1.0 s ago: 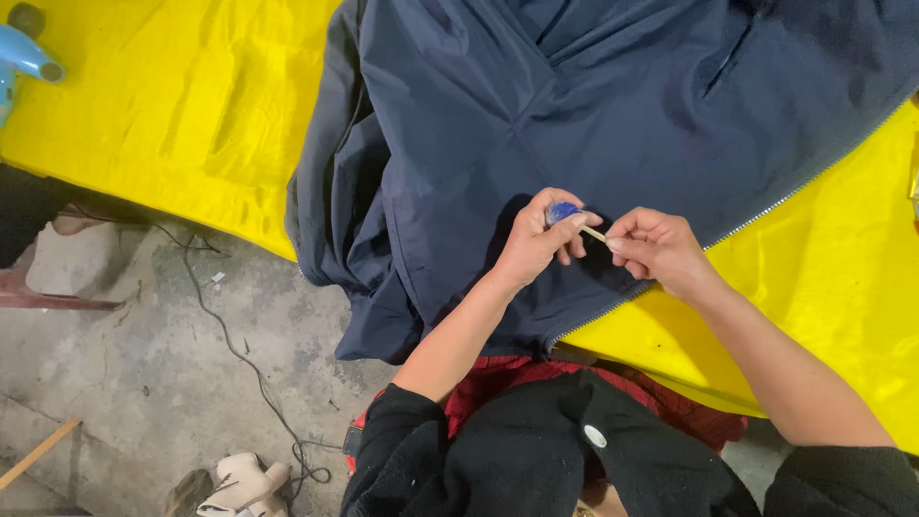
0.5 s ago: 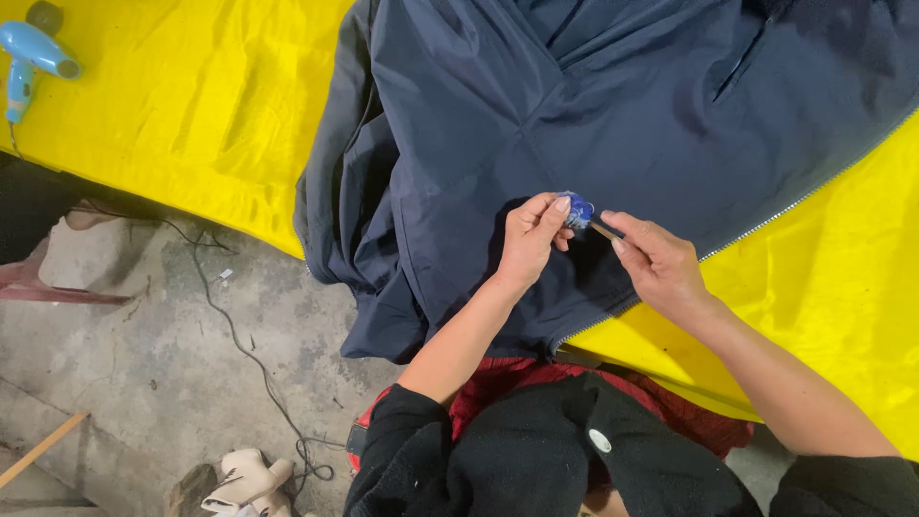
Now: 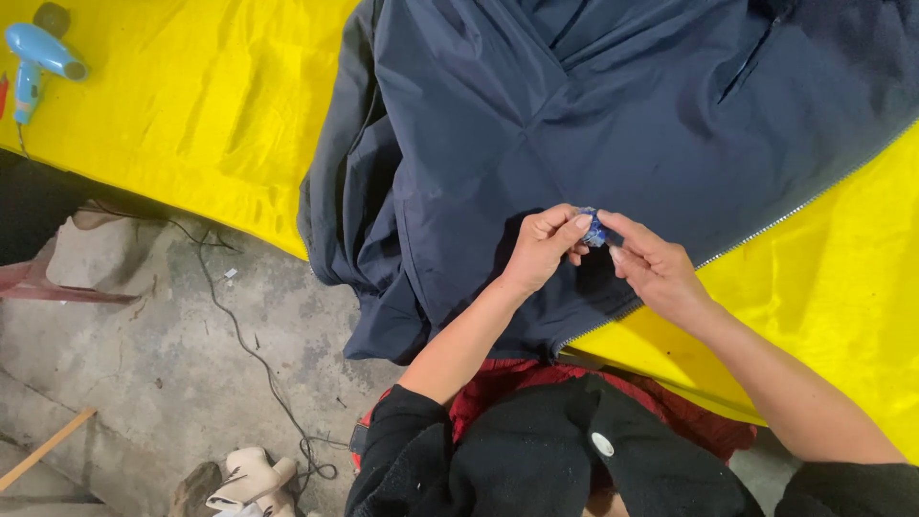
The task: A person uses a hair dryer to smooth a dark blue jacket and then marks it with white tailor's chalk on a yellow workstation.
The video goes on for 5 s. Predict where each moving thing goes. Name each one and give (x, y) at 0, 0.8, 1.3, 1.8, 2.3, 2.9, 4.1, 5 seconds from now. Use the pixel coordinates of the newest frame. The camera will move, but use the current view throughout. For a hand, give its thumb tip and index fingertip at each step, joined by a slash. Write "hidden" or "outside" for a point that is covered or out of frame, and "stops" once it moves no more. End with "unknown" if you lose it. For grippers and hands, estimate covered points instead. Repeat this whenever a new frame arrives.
stick tool with blue cloth-wrapped tip: (600, 231) (601, 228) (583, 176) (593, 121) (618, 84) (586, 91) (621, 109) (652, 67)
left hand: (587, 216)/(584, 236) (585, 218)/(594, 215) (598, 245)/(566, 192) (603, 245)/(573, 191) (600, 237)/(573, 187) (599, 238)/(571, 188) (598, 238)/(571, 188) (572, 190)/(561, 134)
right hand: (618, 251)/(604, 217) (618, 247)/(599, 215) (611, 195)/(568, 171) (616, 132)/(588, 99) (647, 104)/(619, 70) (613, 122)/(580, 87) (650, 130)/(623, 96) (669, 85)/(654, 54)

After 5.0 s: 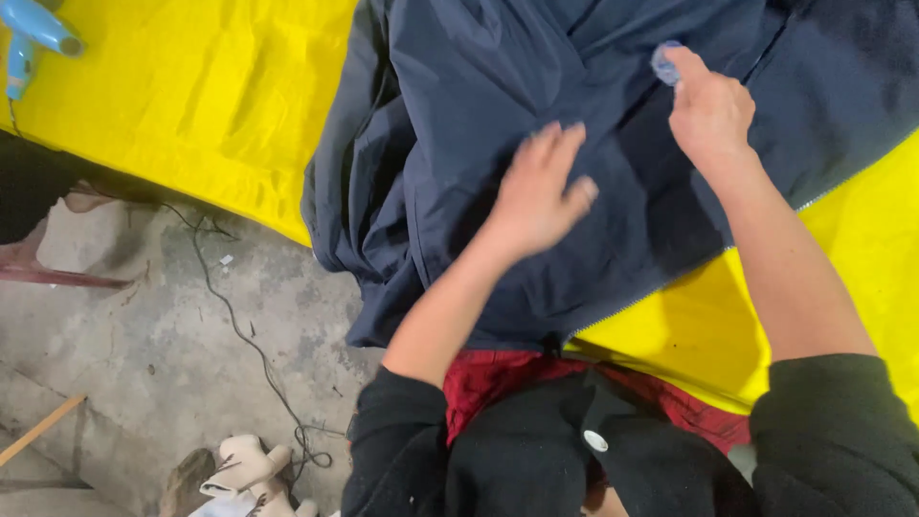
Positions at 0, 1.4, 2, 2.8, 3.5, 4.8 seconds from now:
stick tool with blue cloth-wrapped tip: (669, 66) (540, 105) (521, 167) (644, 308) (684, 288) outside
dark blue jacket: (582, 132) (560, 147) (575, 134) (572, 154) stops
left hand: (588, 186)/(579, 130) (459, 77)/(479, 45) (453, 67)/(479, 42) (529, 122)/(523, 74) (529, 113)/(526, 72) (516, 113)/(514, 78)
right hand: (686, 85)/(672, 53) (558, 115)/(537, 91) (535, 170)/(508, 147) (668, 302)/(631, 301) (715, 293)/(676, 283) outside

